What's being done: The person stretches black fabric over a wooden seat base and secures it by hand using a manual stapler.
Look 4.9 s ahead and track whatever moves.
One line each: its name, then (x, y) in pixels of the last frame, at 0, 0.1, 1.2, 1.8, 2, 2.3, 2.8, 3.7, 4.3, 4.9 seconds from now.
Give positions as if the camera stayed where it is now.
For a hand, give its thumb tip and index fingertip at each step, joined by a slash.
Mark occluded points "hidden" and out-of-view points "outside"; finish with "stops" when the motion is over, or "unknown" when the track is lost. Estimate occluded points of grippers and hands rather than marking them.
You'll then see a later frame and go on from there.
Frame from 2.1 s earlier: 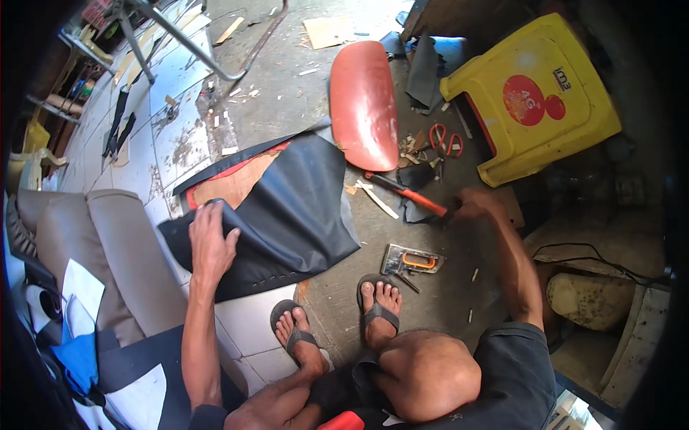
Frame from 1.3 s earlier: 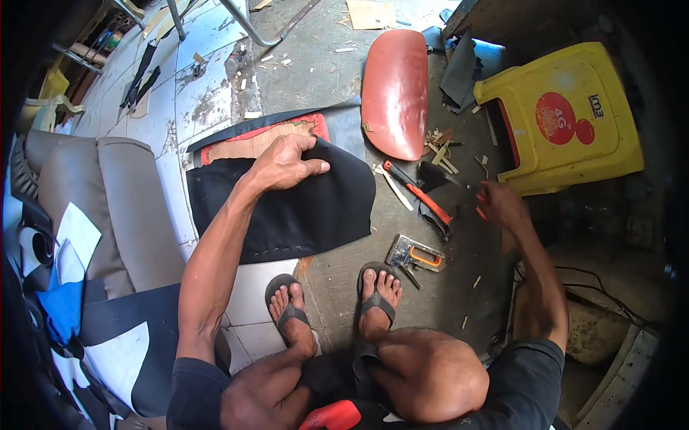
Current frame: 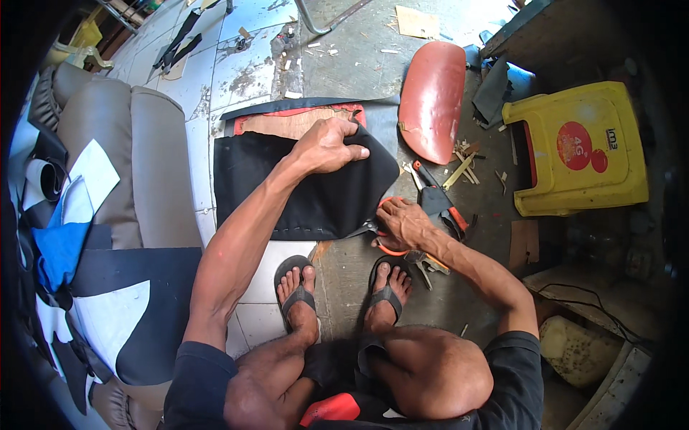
black vinyl fabric sheet: (301, 193) (304, 191) (257, 179) (249, 184) (247, 182) (243, 178) (236, 178) (265, 183) (470, 272) (143, 205)
orange-handled scissors: (382, 231) (379, 229) (336, 240) (305, 238) (294, 237) (279, 235) (244, 232) (217, 196) hidden hidden
left hand: (365, 154)/(357, 149) (367, 154)/(360, 150) (381, 164)/(367, 162) (386, 171)/(373, 170) (384, 169)/(370, 170) (382, 162)/(365, 168) (380, 162)/(359, 172) (409, 259)/(399, 253) (417, 246)/(392, 244) (24, 253)/(40, 212)
right hand: (376, 240)/(381, 214) (373, 241)/(378, 215) (336, 231)/(334, 210) (305, 235)/(303, 212) (298, 230)/(297, 206) (289, 225)/(291, 202) (252, 221)/(261, 199) (217, 193)/(224, 173) (340, 207)/(347, 200) (454, 174)/(464, 179)

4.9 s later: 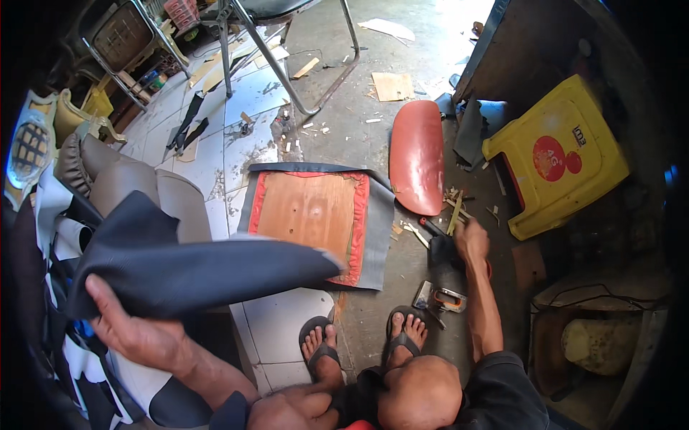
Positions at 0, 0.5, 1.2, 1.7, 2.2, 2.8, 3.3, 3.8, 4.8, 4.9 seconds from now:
black vinyl fabric sheet: (194, 269) (162, 344) (354, 319) (315, 220) (330, 244) (341, 228) (351, 219) (349, 209) (355, 199) (357, 199)
red oval padded backrest: (417, 157) (372, 173) (326, 246) (326, 246) hidden hidden (343, 248) (341, 230) stops
metal staple gun: (439, 299) (439, 299) (439, 299) (439, 299) (439, 299) (439, 299) (439, 299) (439, 299) (392, 260) (368, 233)
left hand: (81, 288)/(96, 261) (85, 369)/(80, 351) (336, 346)/(339, 320) (209, 257)/(210, 249) (246, 207)/(244, 195) (320, 276)/(336, 254) (323, 247)/(342, 223) (327, 224)/(333, 207) (328, 222)/(324, 208) (327, 225)/(321, 211)
right hand: (453, 222)/(465, 223) (416, 209)/(409, 214) (386, 311)/(377, 294) (451, 246)/(440, 230) (422, 210)/(428, 200) (366, 275)/(352, 252) (382, 232)/(360, 215) (386, 206)/(372, 181) (400, 281)/(403, 263) (369, 254)/(372, 238)

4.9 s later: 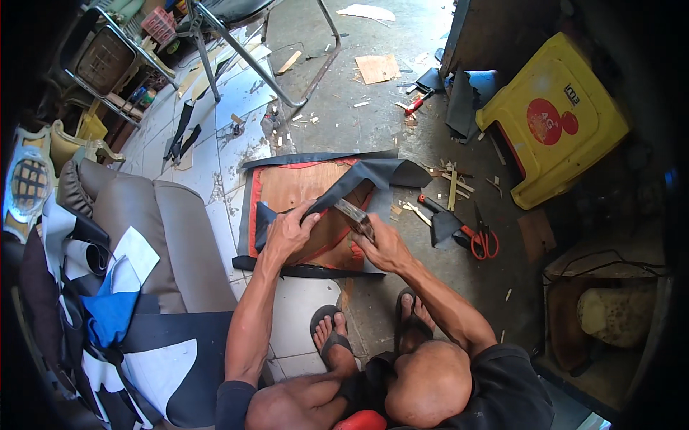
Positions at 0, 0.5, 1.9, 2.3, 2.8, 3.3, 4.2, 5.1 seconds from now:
black vinyl fabric sheet: (342, 186) (331, 192) (332, 214) (333, 220) (332, 223) (356, 245) (366, 259) (362, 282)
red oval padded backrest: (334, 224) (329, 247) (343, 248) (349, 244) (349, 245) hidden hidden hidden
metal staple gun: (356, 218) (341, 222) (341, 250) (338, 266) (331, 272) (433, 270) (461, 269) (461, 269)
left hand: (316, 216)/(310, 203) (315, 233)/(313, 221) (317, 260)/(318, 248) (321, 268)/(321, 256) (324, 274)/(328, 264) (331, 298)/(339, 275) (370, 274)/(349, 243) (355, 262)/(341, 265)
right hand: (362, 239)/(363, 223) (342, 234)/(347, 226) (347, 265)/(355, 255) (342, 278)/(349, 265) (337, 284)/(343, 269) (440, 275)/(443, 257) (365, 275)/(369, 239) (370, 269)/(388, 258)

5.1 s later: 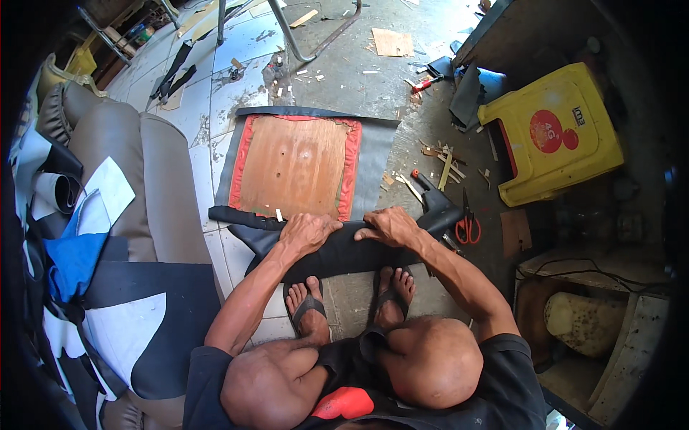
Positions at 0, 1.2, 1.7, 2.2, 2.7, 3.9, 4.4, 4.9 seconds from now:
black vinyl fabric sheet: (344, 247) (343, 249) (340, 249) (342, 248) (342, 249) (345, 254) (347, 203) (361, 210)
red oval padded backrest: hidden hidden hidden hidden hidden (344, 222) (354, 167) (377, 189)
orange-handled hammer: (424, 183) (424, 183) (424, 183) (424, 183) (424, 183) (424, 183) (424, 183) (430, 201)
left hand: (341, 225)/(324, 227) (338, 223)/(336, 222) (335, 226)/(333, 223) (333, 223)/(330, 224) (333, 230)/(330, 223) (335, 225)/(331, 222) (357, 197)/(365, 180) (365, 208)/(380, 193)
right hand: (356, 235)/(373, 227) (354, 227)/(366, 226) (355, 227)/(363, 227) (354, 226)/(358, 225) (358, 227)/(358, 222) (351, 225)/(350, 218) (380, 191)/(379, 188) (452, 201)/(452, 211)

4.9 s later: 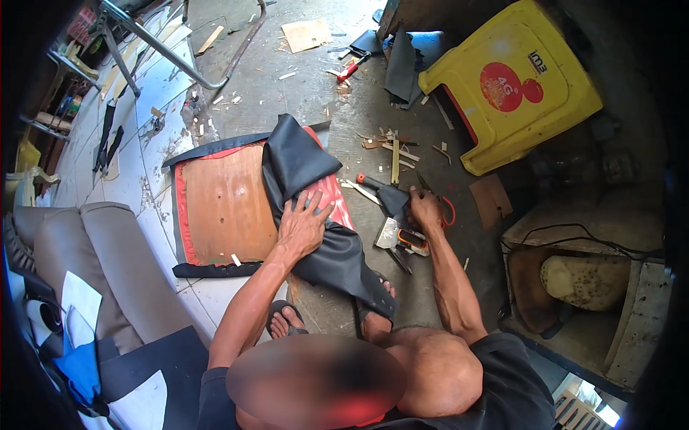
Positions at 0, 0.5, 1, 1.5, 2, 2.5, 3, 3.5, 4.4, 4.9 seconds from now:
black vinyl fabric sheet: (318, 226) (323, 226) (323, 226) (321, 230) (319, 231) (323, 223) (319, 232) (322, 235) (308, 269) (298, 266)
red oval padded backrest: (328, 199) (334, 195) (331, 189) (330, 188) (330, 187) (331, 179) (329, 191) hidden hidden hidden
orange-handled hammer: (390, 193) (439, 234) (377, 214) (363, 212) (362, 213) (408, 197) (434, 202) stops
small black vinyl scrap: (393, 201) (433, 232) (416, 227) stops
left hand: (321, 223)/(332, 203) (326, 219)/(333, 201) (322, 221)/(330, 203) (323, 221)/(330, 202) (325, 218)/(333, 199) (328, 224)/(332, 200) (310, 221)/(329, 190) (298, 207)/(292, 202) (303, 256)/(297, 248) (287, 275)/(280, 263)
right hand: (414, 186)/(418, 195) (442, 206)/(450, 201) (377, 224)/(380, 210) (360, 226)/(369, 201) (363, 230)/(366, 205) (404, 210)/(411, 192) (333, 224)/(344, 212) (343, 208)/(356, 199) (317, 254)/(318, 241) (313, 262)/(305, 250)

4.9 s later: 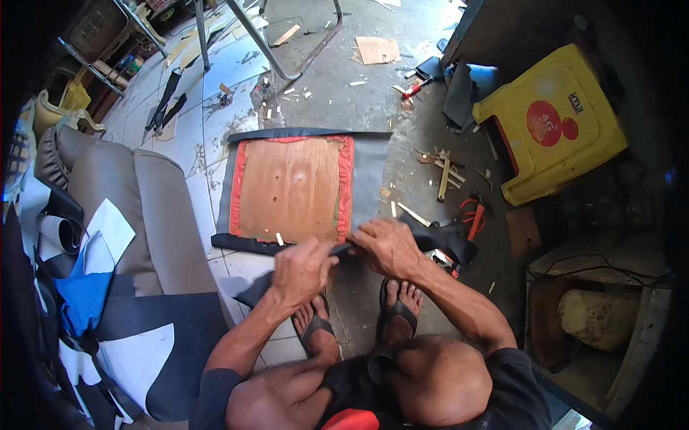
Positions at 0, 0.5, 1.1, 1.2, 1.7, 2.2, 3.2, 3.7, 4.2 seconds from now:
black vinyl fabric sheet: (344, 253) (348, 211) (354, 208) (354, 208) (354, 211) (350, 211) (348, 216) (332, 184) (362, 253)
red oval padded backrest: hidden (319, 208) (321, 208) (322, 208) (322, 207) (321, 208) (320, 209) (314, 181) hidden
metal staple gun: (441, 260) (441, 260) (403, 232) (384, 223) (373, 208) (357, 222) (334, 239) (407, 255) (407, 276)
left hand: (332, 259)/(329, 245) (333, 235)/(332, 220) (335, 233)/(334, 218) (334, 234)/(333, 218) (336, 237)/(336, 220) (336, 236)/(335, 219) (333, 239)/(326, 217) (312, 216)/(307, 198) (340, 273)/(341, 252)
right hand: (359, 251)/(354, 239) (392, 235)/(389, 214) (410, 249)/(414, 236) (393, 236)/(396, 225) (374, 221)/(386, 222) (362, 236)/(373, 230) (347, 253)/(362, 246) (409, 270)/(421, 250) (368, 205)/(368, 193)

